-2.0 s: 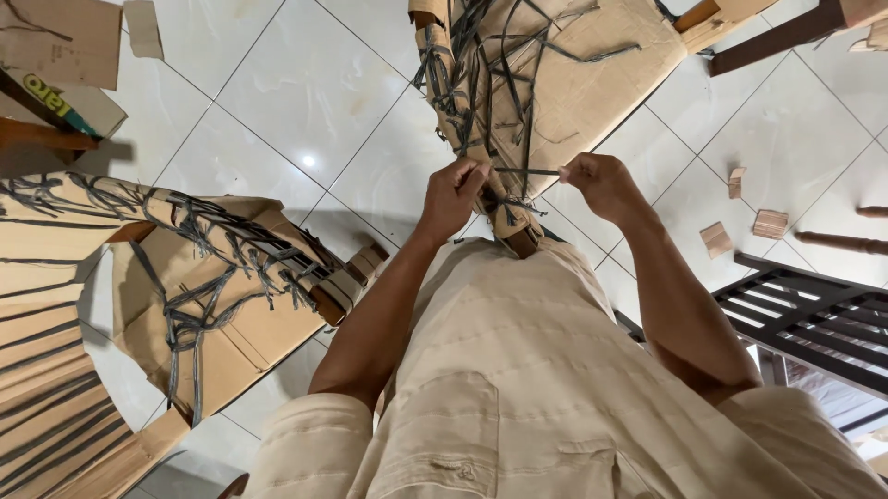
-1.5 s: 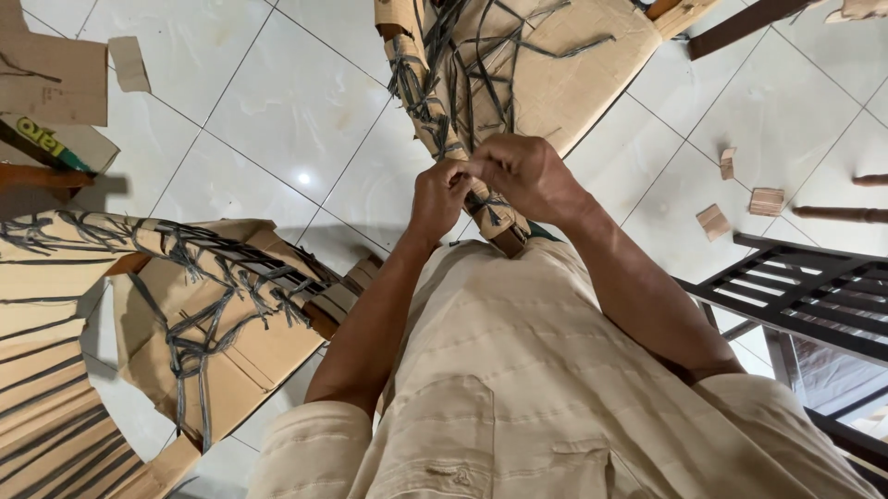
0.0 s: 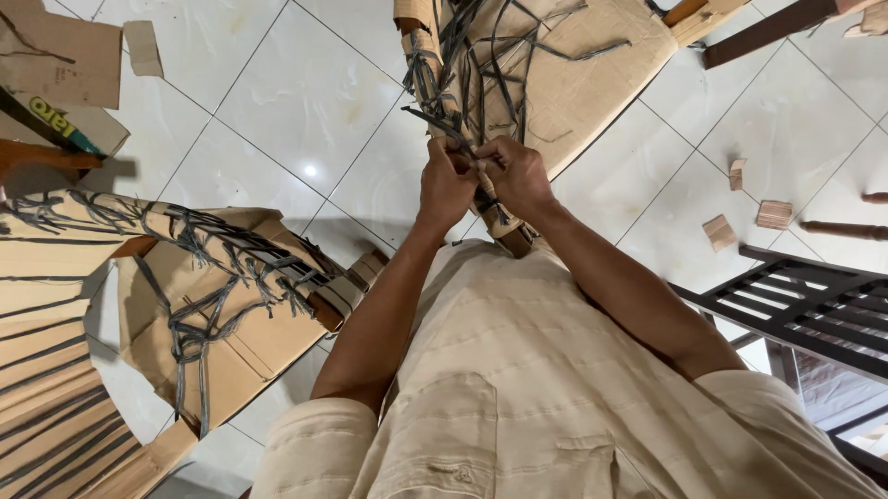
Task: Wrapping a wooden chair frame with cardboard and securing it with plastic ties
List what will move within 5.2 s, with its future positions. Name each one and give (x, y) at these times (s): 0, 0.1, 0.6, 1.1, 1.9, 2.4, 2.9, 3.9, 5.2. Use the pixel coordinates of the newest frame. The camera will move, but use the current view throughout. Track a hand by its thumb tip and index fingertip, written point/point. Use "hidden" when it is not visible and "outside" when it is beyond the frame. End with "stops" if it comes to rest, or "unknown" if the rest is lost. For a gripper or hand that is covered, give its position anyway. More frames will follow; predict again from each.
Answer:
dark plastic tie strip: (452, 136) (451, 135) (469, 153) (478, 163) (479, 172) (473, 184) (478, 184) (475, 188) hidden
left hand: (474, 166)/(458, 145) (481, 166)/(458, 142) (480, 175)/(467, 139) (471, 176)/(471, 158) (475, 184)/(472, 182) (464, 193)/(463, 190) (470, 184)/(473, 195) (464, 199)/(463, 209) (446, 114)/(410, 94)
right hand: (483, 161)/(479, 152) (483, 162)/(479, 153) (487, 165)/(484, 169) (484, 172)/(483, 180) (479, 170)/(482, 171) (481, 162)/(486, 169) (481, 161)/(484, 173) (501, 163)/(500, 165) (591, 148)/(590, 145)

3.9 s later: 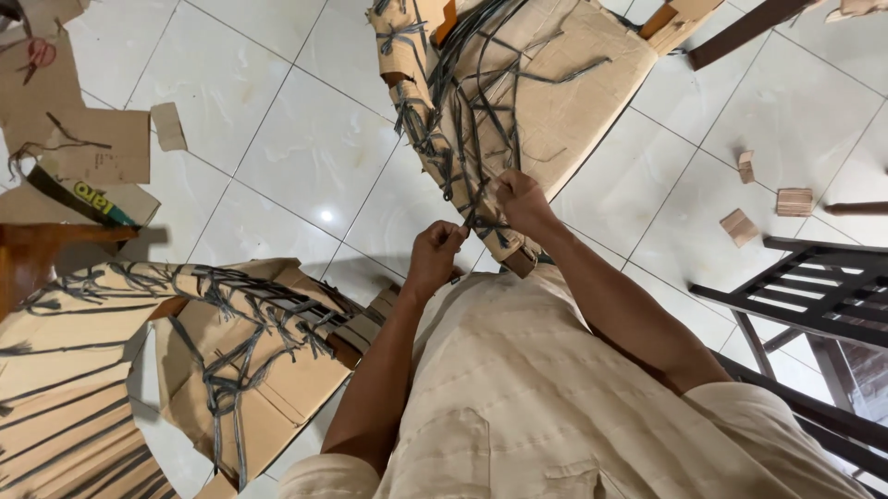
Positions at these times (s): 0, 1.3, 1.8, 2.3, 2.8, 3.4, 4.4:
dark plastic tie strip: (547, 79) (547, 79) (547, 79) (527, 88) (536, 60) (552, 107) (546, 201)
left hand: (463, 229)/(463, 238) (438, 152)/(402, 138) (438, 154)/(398, 156) (442, 147)/(404, 142) (476, 108)/(419, 99) (535, 165)/(542, 169) (539, 203)/(541, 241)
right hand: (495, 190)/(494, 192) (586, 164)/(585, 161) (571, 92)/(571, 88) (573, 127)/(566, 127) (597, 59)/(565, 62) (603, 107)/(569, 99) (559, 202)/(559, 207)

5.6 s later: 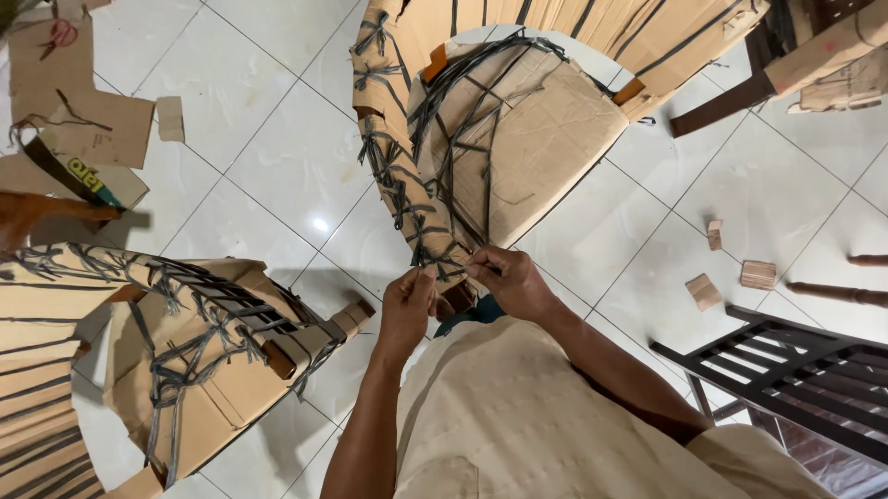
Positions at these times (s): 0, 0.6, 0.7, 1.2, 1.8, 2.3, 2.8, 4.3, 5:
dark plastic tie strip: (461, 263) (510, 243) (529, 242) (593, 217) (649, 190) (578, 218) (457, 267) (480, 202) (419, 141)
left hand: (430, 268)/(433, 301) (476, 241)/(477, 259) (493, 239)/(491, 253) (547, 221)/(558, 246) (622, 200)/(623, 212) (547, 217)/(554, 240) (420, 271)/(425, 279) (304, 124)/(307, 142) (317, 155)/(325, 163)
right hand: (470, 264)/(468, 267) (526, 243)/(521, 247) (545, 243)/(540, 249) (608, 214)/(607, 219) (672, 192)/(667, 197) (603, 213)/(597, 216) (476, 269)/(474, 274) (491, 192)/(488, 191) (414, 142)/(417, 146)

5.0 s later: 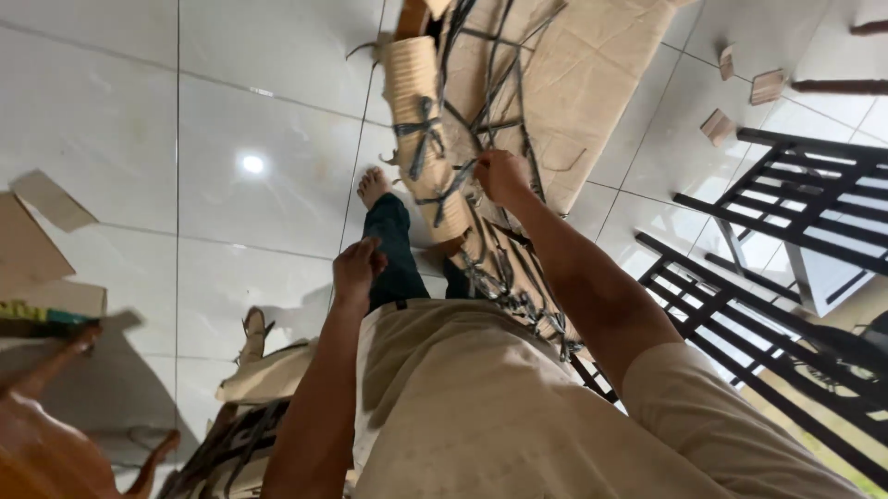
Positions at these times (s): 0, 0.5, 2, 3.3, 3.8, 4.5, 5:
dark plastic tie strip: (475, 164) (472, 184) (509, 240) (516, 221) (466, 218) (455, 217) (460, 225)
left hand: (373, 243)/(383, 244) (420, 188)/(430, 195) (491, 242)/(498, 240) (465, 223)/(464, 230) (470, 222)/(463, 230) (450, 191)/(440, 208) (448, 220)/(446, 210)
right hand: (472, 168)/(472, 169) (466, 173)/(471, 179) (533, 254)/(534, 254) (572, 209)/(572, 212) (470, 233)/(473, 200) (469, 237)/(475, 233) (466, 232)/(465, 233)

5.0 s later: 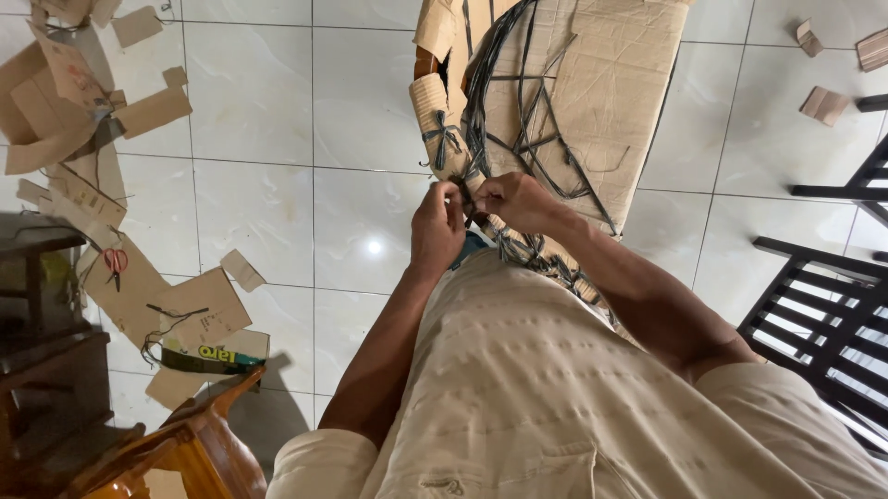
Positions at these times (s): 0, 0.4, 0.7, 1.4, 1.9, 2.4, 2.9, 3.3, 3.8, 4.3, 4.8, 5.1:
dark plastic tie strip: (468, 200) (471, 199) (484, 193) (475, 185) (468, 190) (448, 181) (463, 173) (463, 179) (469, 187) (468, 199) (465, 197) (464, 205)
left hand: (457, 197)/(454, 190) (467, 209)/(461, 221) (459, 214)/(453, 226) (474, 198)/(478, 201) (478, 203)/(472, 212) (472, 191)/(467, 188) (475, 205)/(455, 179) (474, 207)/(461, 177) (466, 201)/(467, 193) (473, 211)/(467, 206) (461, 216)/(458, 215) (454, 223)/(449, 217)
right hand: (474, 204)/(476, 208) (479, 194)/(479, 195) (517, 188)/(519, 190) (482, 169)/(474, 167) (485, 191)/(483, 197) (488, 185)/(485, 188) (481, 191)/(480, 183) (482, 199)/(474, 189) (484, 203)/(480, 207) (475, 200)/(471, 201) (478, 193)/(479, 193) (484, 193)/(486, 194)

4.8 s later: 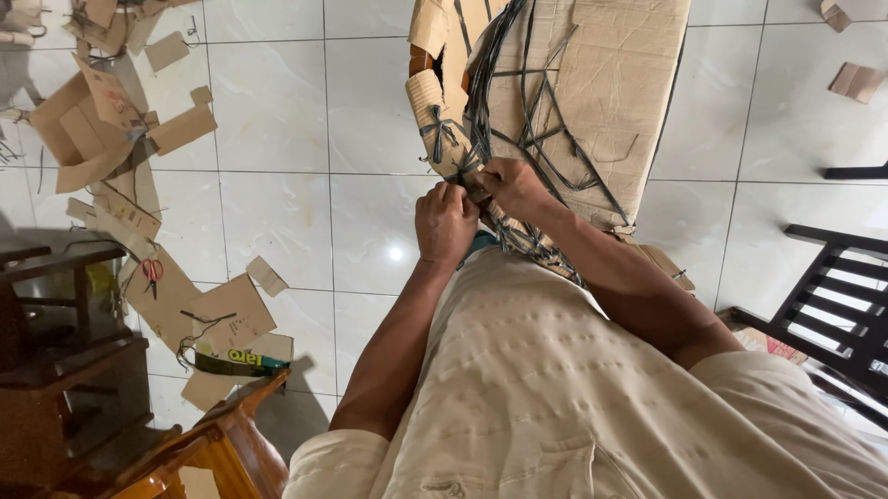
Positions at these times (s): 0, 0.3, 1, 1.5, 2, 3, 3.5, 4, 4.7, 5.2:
dark plastic tie strip: (470, 187) (471, 196) (485, 201) hidden hidden hidden hidden hidden hidden hidden
dark plastic tie strip: hidden hidden hidden hidden hidden (538, 87) (524, 52) outside outside outside
left hand: (464, 204)/(461, 202) (458, 212)/(454, 206) (410, 303)/(405, 309) (313, 288)/(317, 290) (328, 151)/(331, 153) (341, 166)/(341, 175) (361, 10)/(369, 24) outside outside outside
right hand: (481, 181)/(482, 181) (488, 181)/(491, 182) (614, 207)/(614, 214) (514, 187)/(515, 194) (508, 181)/(512, 189) (507, 104)/(514, 109) (522, 54)/(529, 38) (328, 61)/(325, 53) (432, 60)/(423, 84) (531, 107)/(513, 135)

